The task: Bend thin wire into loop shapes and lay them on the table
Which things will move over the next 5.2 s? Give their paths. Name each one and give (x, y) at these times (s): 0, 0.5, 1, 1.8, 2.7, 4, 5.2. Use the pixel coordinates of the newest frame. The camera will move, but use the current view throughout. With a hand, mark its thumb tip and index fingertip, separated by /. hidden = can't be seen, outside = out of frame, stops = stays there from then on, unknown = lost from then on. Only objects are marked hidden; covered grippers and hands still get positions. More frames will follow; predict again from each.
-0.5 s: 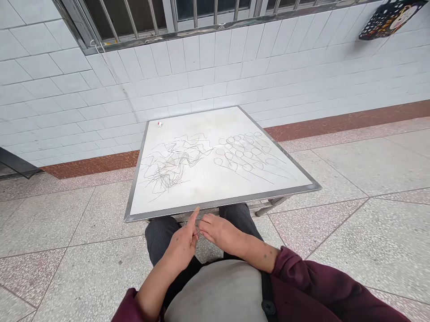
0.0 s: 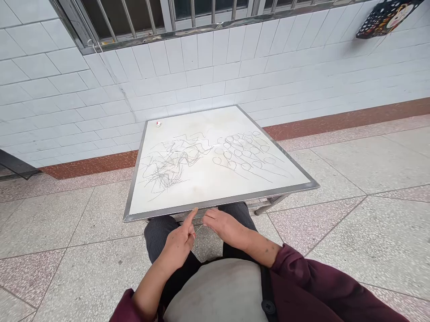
thin metal wire: (198, 224) (200, 226) (203, 231) (199, 230) (192, 221) (174, 235) (180, 241)
left hand: (193, 234)/(198, 210) (194, 235)/(197, 208) (196, 240)/(207, 216) (190, 241)/(204, 213) (186, 225)/(176, 210) (163, 234)/(155, 220) (172, 244)/(165, 225)
right hand: (205, 225)/(205, 228) (207, 229)/(207, 229) (206, 238)/(206, 238) (197, 233)/(197, 233) (193, 219)/(196, 221) (178, 220)/(180, 226) (185, 231)/(186, 237)

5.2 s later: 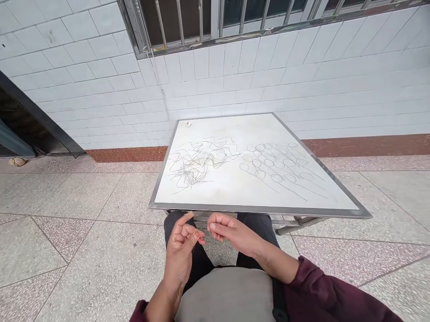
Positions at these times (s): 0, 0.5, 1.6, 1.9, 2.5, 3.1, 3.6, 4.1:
thin metal wire: (205, 233) (209, 229) (208, 232) (208, 232) (205, 227) (208, 224) (209, 225) (210, 227)
left hand: (198, 233)/(191, 215) (203, 232)/(198, 216) (202, 230)/(197, 214) (201, 231)/(195, 215) (198, 226)/(188, 212) (200, 223)/(189, 209) (202, 223)/(193, 209) (205, 228)/(199, 214)
right hand: (212, 225)/(210, 231) (217, 223)/(216, 221) (214, 218)/(215, 227) (214, 218)/(216, 227) (213, 223)/(208, 222) (216, 219)/(214, 216) (217, 219)/(216, 216) (217, 220)/(214, 228)

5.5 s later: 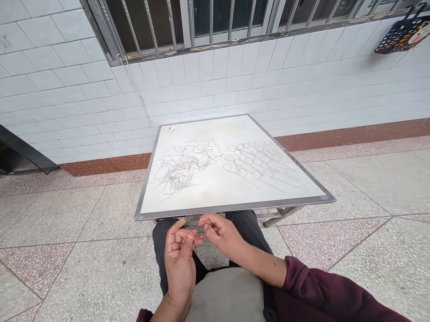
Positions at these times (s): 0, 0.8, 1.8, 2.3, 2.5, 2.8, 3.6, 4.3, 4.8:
thin metal wire: (198, 231) (194, 230) (217, 241) (236, 262) (235, 263) (229, 255) (223, 242) (219, 240) (217, 238)
left hand: (190, 234)/(182, 223) (190, 235)/(183, 222) (222, 257)/(209, 233) (243, 276)/(223, 240) (238, 269)/(224, 239) (233, 261)/(220, 235) (225, 247)/(213, 225) (214, 235)/(209, 221) (208, 224)/(207, 215)
right hand: (206, 230)/(200, 229) (200, 226)/(197, 228) (228, 237)/(219, 234) (246, 262)/(232, 257) (247, 267)/(235, 267) (241, 259)/(229, 260) (235, 242)/(226, 243) (230, 242)/(226, 243) (223, 241)/(223, 245)

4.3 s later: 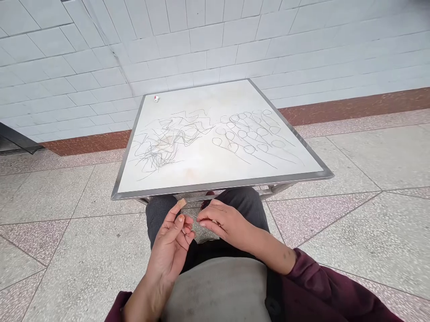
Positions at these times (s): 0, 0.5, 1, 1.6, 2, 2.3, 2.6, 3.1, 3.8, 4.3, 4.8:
thin metal wire: (192, 221) (191, 218) (202, 198) (205, 191) (212, 196) (224, 182) (265, 158) (245, 152) (246, 157) stops
left hand: (185, 217)/(183, 202) (181, 205)/(182, 195) (194, 202)/(190, 189) (202, 197)/(196, 185) (206, 194)/(199, 180) (217, 187)/(210, 173) (217, 200)/(217, 194) (199, 214)/(200, 210) (203, 218)/(203, 214) (203, 226)/(206, 221) (202, 226)/(206, 220)
right hand: (202, 224)/(199, 225) (196, 223)/(197, 226) (204, 200)/(203, 206) (209, 197)/(208, 203) (220, 190)/(216, 188) (234, 177)/(230, 179) (270, 153)/(270, 157) (247, 151)/(248, 152) (214, 190)/(208, 189) (183, 145)/(180, 149) (178, 165)/(175, 161)

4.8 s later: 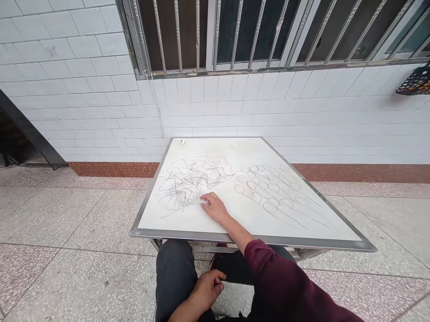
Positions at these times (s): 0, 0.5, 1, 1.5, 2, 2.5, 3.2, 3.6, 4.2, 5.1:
thin metal wire: (198, 202) (196, 203) (207, 201) (215, 205) (225, 241) (228, 233) (225, 246) (229, 246) (217, 247) (220, 251)
left hand: (222, 289)/(226, 280) (224, 278)/(227, 272) (188, 227)/(187, 216) (198, 220)/(196, 205) (210, 234)/(213, 228) (217, 240)/(220, 230) (225, 253)/(235, 261) (221, 251)/(226, 241) (214, 243)/(213, 229) (219, 250)/(224, 230)
right hand: (203, 205)/(200, 200) (202, 203)/(200, 204) (220, 198)/(218, 200) (238, 205)/(239, 207) (243, 258)/(240, 258) (242, 241)/(238, 234) (235, 241)/(231, 241) (230, 247)/(226, 244) (221, 264)/(211, 260) (224, 260)/(219, 262)

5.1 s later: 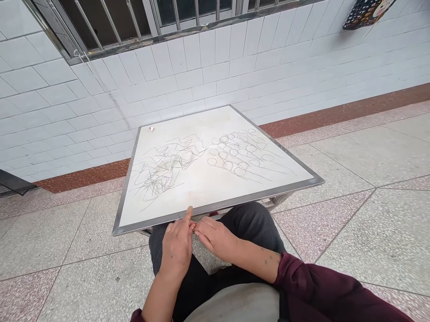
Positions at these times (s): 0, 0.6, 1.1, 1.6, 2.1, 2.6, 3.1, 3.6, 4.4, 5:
thin metal wire: (193, 226) (194, 227) (197, 225) (199, 223) (197, 226) (200, 234) (199, 236) (202, 238) (207, 228) (209, 220)
left hand: (192, 226)/(193, 208) (186, 232)/(196, 211) (183, 229)/(197, 209) (173, 228)/(186, 209) (190, 226)/(198, 208) (187, 238)/(203, 216) (182, 239)/(200, 219) (187, 240)/(200, 237) (199, 230)/(208, 218) (201, 223)/(186, 204)
right hand: (198, 233)/(195, 236) (200, 232)/(198, 236) (208, 228)/(208, 234) (224, 215)/(222, 222) (204, 228)/(200, 231) (207, 238)/(203, 240) (209, 241)/(209, 242) (205, 243)/(206, 240) (206, 231)/(210, 225) (210, 227)/(210, 226)

